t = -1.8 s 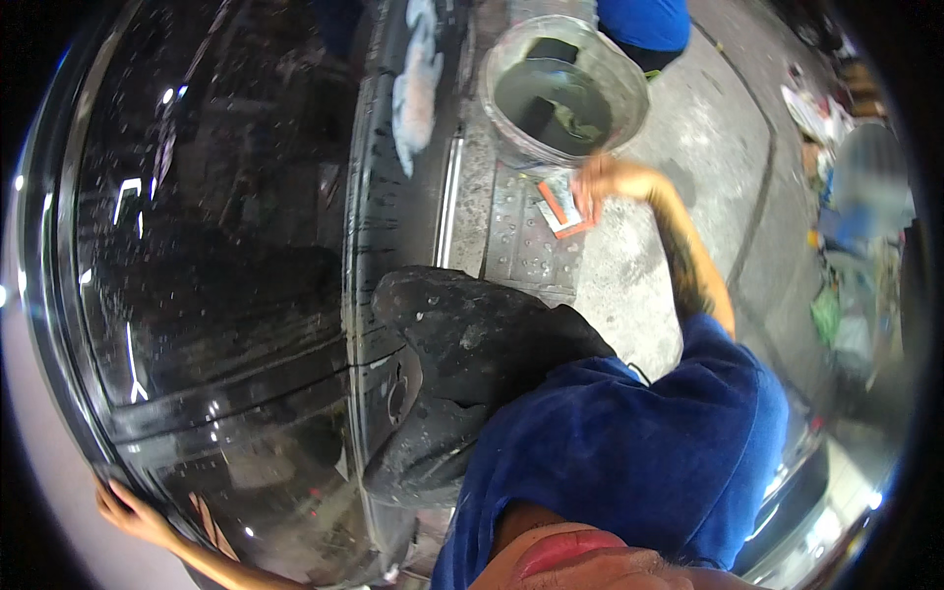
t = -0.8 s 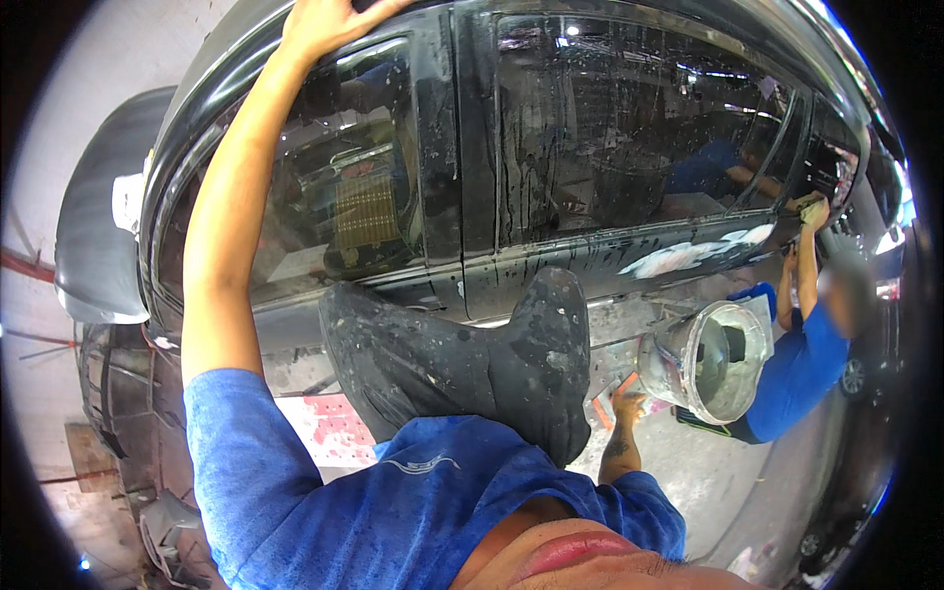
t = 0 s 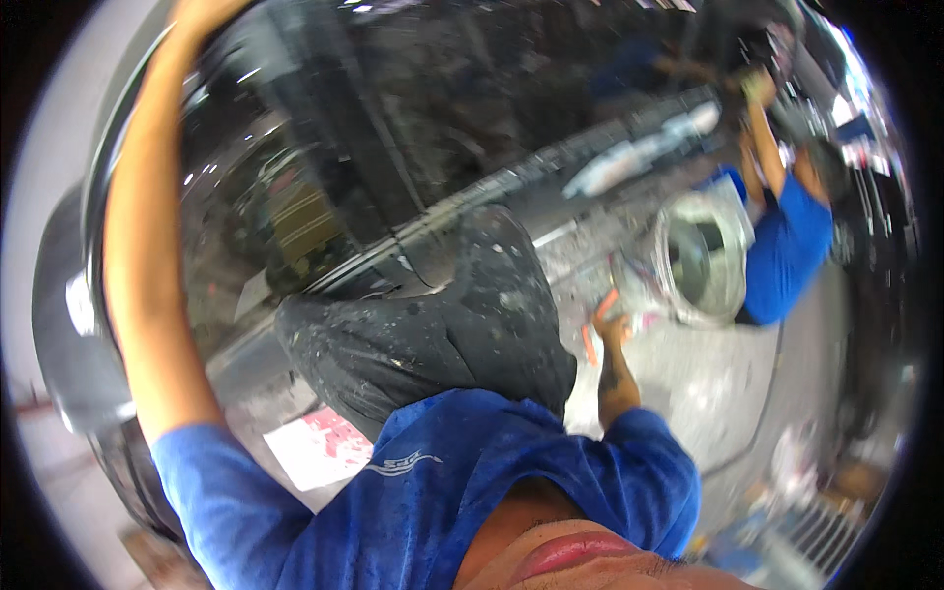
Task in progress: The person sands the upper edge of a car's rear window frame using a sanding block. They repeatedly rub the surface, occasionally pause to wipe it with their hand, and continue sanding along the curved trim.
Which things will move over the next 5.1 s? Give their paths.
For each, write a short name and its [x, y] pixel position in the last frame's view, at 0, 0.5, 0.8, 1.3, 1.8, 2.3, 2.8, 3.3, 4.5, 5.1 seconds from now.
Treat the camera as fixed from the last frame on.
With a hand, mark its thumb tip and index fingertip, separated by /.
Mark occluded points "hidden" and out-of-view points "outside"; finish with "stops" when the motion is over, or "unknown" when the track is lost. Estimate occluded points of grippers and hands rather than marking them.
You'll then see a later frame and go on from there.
metal scraper with orange grip: [606, 307] [592, 324] [580, 261] [546, 282] [401, 170] [305, 172] [233, 112] [277, 84] [233, 120] [382, 128]
left hand: outside outside outside [373, 318]/[367, 303] [383, 300]/[318, 236] [274, 242]/[266, 227] [221, 184]/[203, 156] [242, 159]/[236, 126] [205, 187]/[201, 146] [305, 187]/[252, 141]
right hand: [588, 315]/[632, 313] [575, 328]/[607, 315] [572, 294]/[585, 255] [539, 303]/[540, 275] [407, 196]/[406, 143] [293, 168]/[289, 145] [210, 120]/[210, 94] [257, 78]/[264, 62] [221, 115]/[224, 108] [389, 110]/[393, 90]

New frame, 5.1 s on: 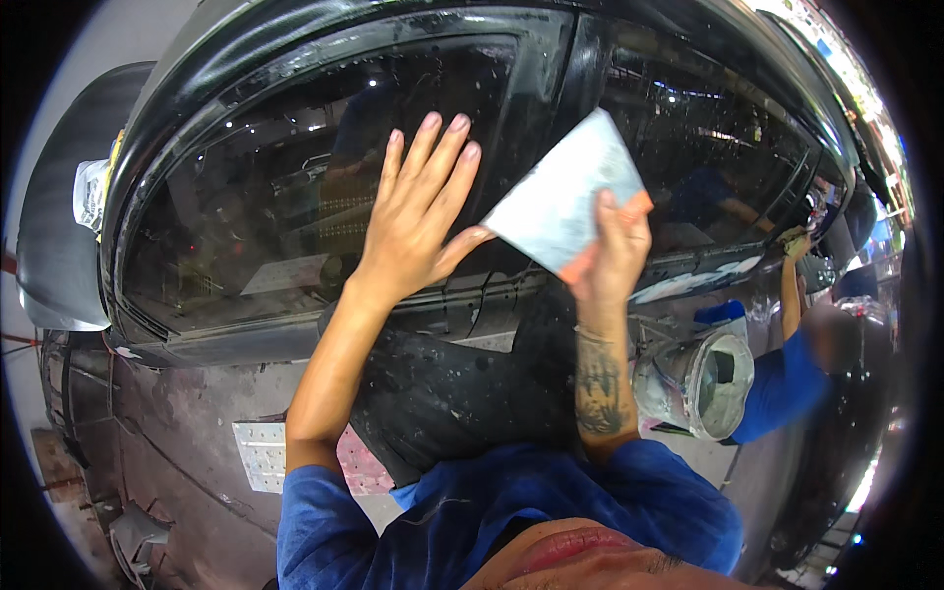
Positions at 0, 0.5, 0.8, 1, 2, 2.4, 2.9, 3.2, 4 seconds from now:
metal scraper with orange grip: [572, 202] [572, 321] [566, 320] [567, 320] [566, 327] [570, 326] [568, 325] [568, 323] [558, 314]
left hand: [486, 222]/[477, 144] [479, 226]/[507, 172] [492, 229]/[498, 149] [524, 199]/[505, 129] [495, 168]/[489, 129] [490, 171]/[486, 139] [481, 207]/[461, 166] [456, 267]/[462, 235] [450, 262]/[466, 216]
right hand: [600, 195]/[606, 177] [587, 311]/[586, 309] [581, 309]/[580, 310] [581, 313]/[580, 312] [584, 317]/[578, 310] [587, 315]/[580, 304] [586, 316]/[578, 302] [585, 313]/[578, 304] [571, 306]/[568, 308]

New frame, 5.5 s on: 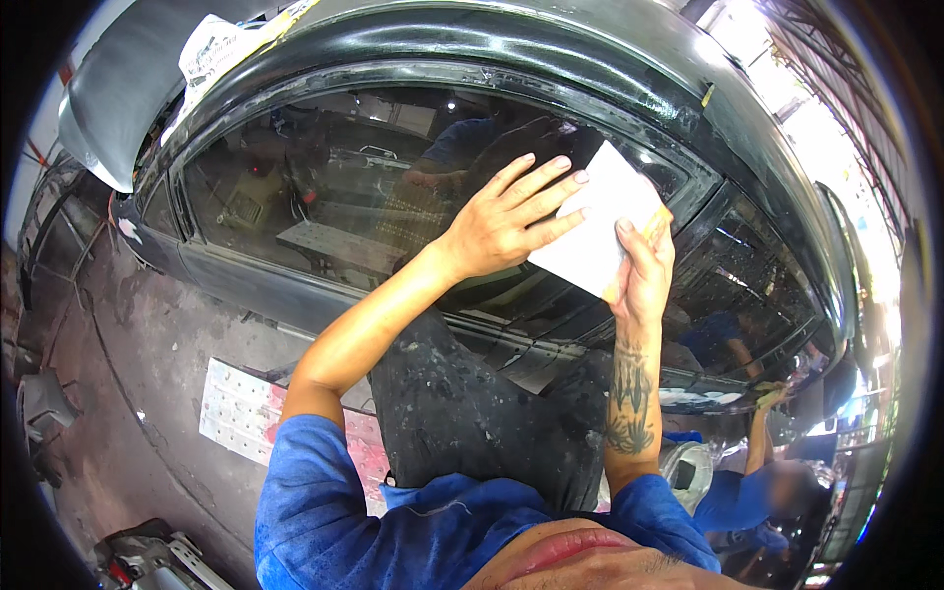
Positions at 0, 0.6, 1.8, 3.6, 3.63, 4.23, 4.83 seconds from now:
metal scraper with orange grip: [597, 221] [578, 162] [548, 147] [550, 161] [546, 157] [513, 138] [494, 130]
left hand: [548, 221]/[579, 200] [513, 182]/[558, 153] [477, 173]/[530, 141] [455, 166]/[513, 133] [456, 166]/[513, 134] [438, 165]/[489, 131] [422, 164]/[474, 124]
right hand: [622, 223]/[634, 184] [580, 151]/[594, 118] [554, 142]/[563, 118] [557, 148]/[561, 132] [553, 147]/[556, 131] [520, 126]/[525, 124] [505, 121]/[504, 107]

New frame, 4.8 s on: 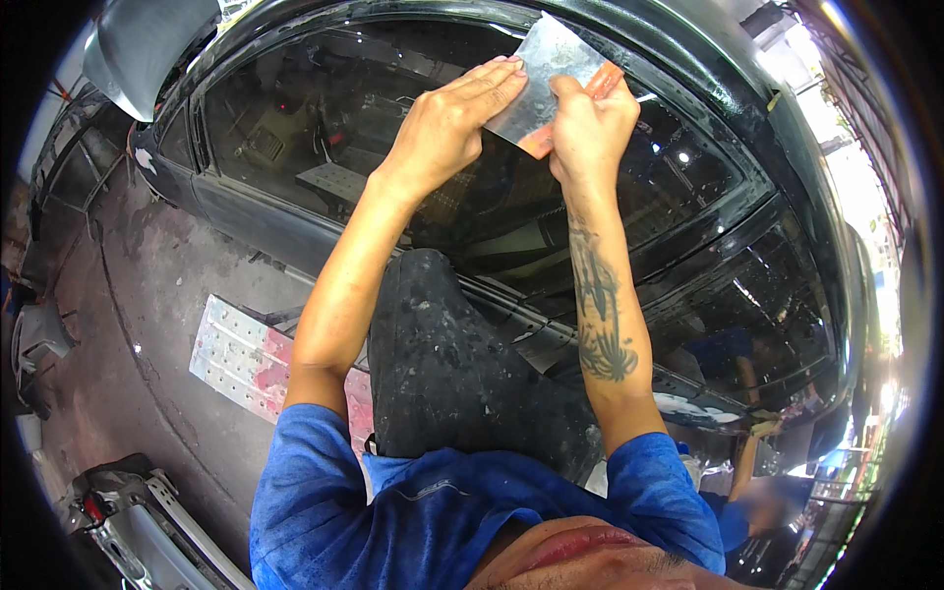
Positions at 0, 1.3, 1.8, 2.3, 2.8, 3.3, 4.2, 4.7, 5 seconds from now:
metal scraper with orange grip: [550, 86] [662, 336] [648, 332] [655, 168] [612, 70] [614, 66] [609, 82] stops
left hand: [465, 109]/[530, 75] [519, 46]/[533, 21] outside outside outside [597, 198]/[608, 116] [583, 133]/[589, 91] [576, 125]/[586, 83] [573, 122]/[582, 83]
right hand: [563, 78]/[564, 64] [674, 336]/[678, 314] [653, 333]/[673, 300] [665, 172]/[673, 128] [617, 51]/[590, 6] [621, 54]/[598, 9] [612, 73]/[608, 29] [607, 64]/[605, 23] [605, 66]/[603, 25]

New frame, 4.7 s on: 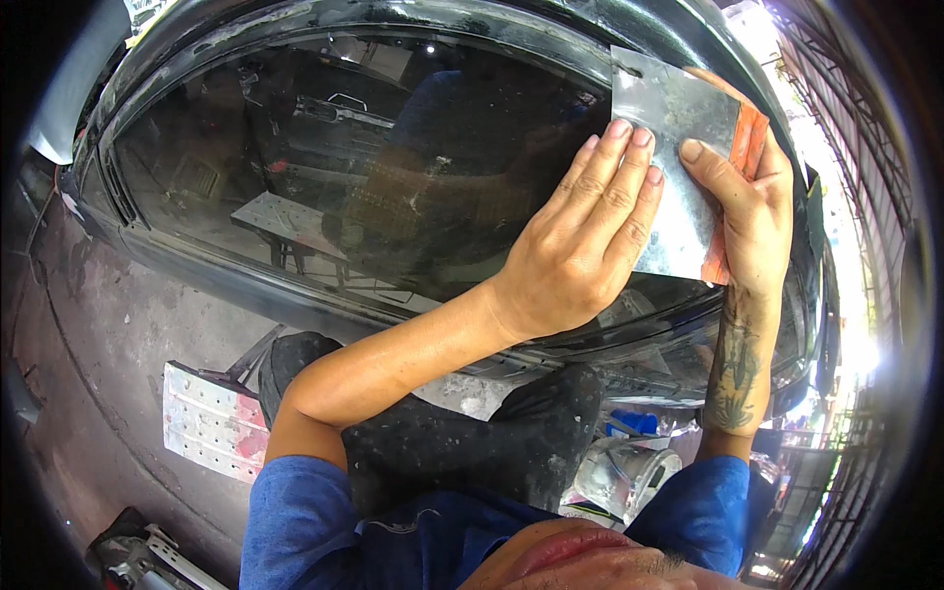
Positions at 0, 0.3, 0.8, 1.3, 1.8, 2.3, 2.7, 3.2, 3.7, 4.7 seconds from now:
metal scraper with orange grip: [680, 165] [678, 165] [670, 174] [664, 167] [653, 160] [646, 159] [635, 145] [626, 140] [633, 157] [582, 169]
left hand: [628, 217]/[656, 170] [628, 216]/[651, 169] [619, 228]/[639, 172] [597, 216]/[630, 164] [597, 214]/[620, 159] [582, 208]/[611, 154] [574, 202]/[596, 145] [563, 200]/[586, 139] [557, 218]/[595, 160] [540, 134]/[560, 93]
right hand: [690, 153]/[689, 85] [685, 153]/[685, 86] [675, 157]/[677, 93] [667, 150]/[671, 83] [656, 136]/[657, 72] [650, 130]/[648, 66] [636, 124]/[636, 57] [628, 125]/[623, 54] [641, 140]/[646, 88] [605, 155]/[629, 87]

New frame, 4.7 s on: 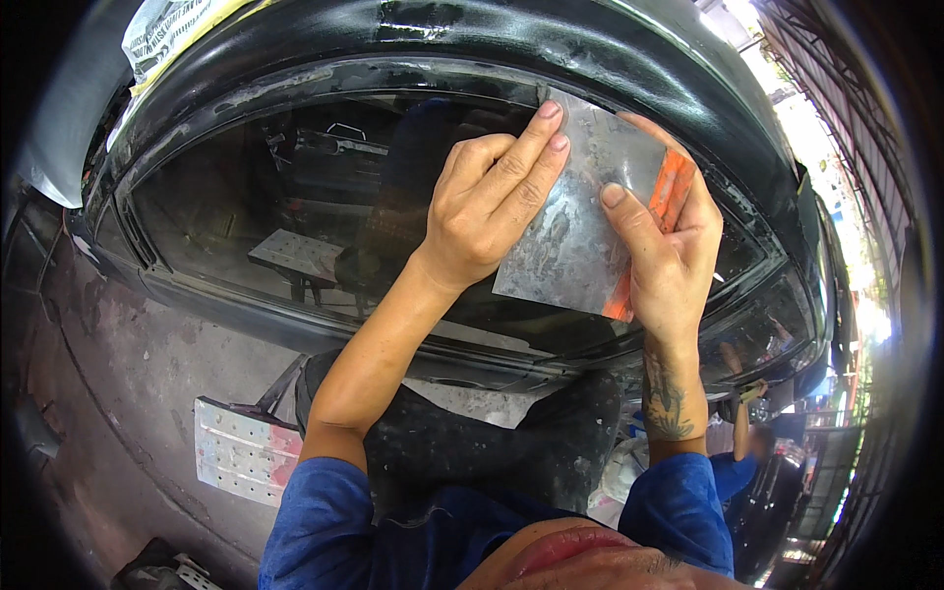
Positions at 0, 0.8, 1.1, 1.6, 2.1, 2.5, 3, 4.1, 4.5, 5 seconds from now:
metal scraper with orange grip: [588, 206] [587, 203] [584, 201] [572, 198] [564, 195] [561, 191] [553, 181] [555, 197] [543, 177] [528, 182]
left hand: [548, 173]/[564, 138] [550, 181]/[567, 150] [549, 175]/[564, 142] [536, 172]/[552, 136] [525, 168]/[539, 132] [516, 164]/[533, 129] [512, 164]/[524, 125] [515, 179]/[528, 145] [499, 166]/[509, 127] [491, 169]/[500, 129]
right hand: [608, 193]/[624, 127] [610, 195]/[636, 140] [603, 192]/[628, 138] [597, 181]/[613, 118] [588, 178]/[602, 110] [584, 173]/[596, 110] [575, 165]/[591, 100] [577, 182]/[599, 122] [564, 161]/[581, 98] [554, 152]/[566, 88]

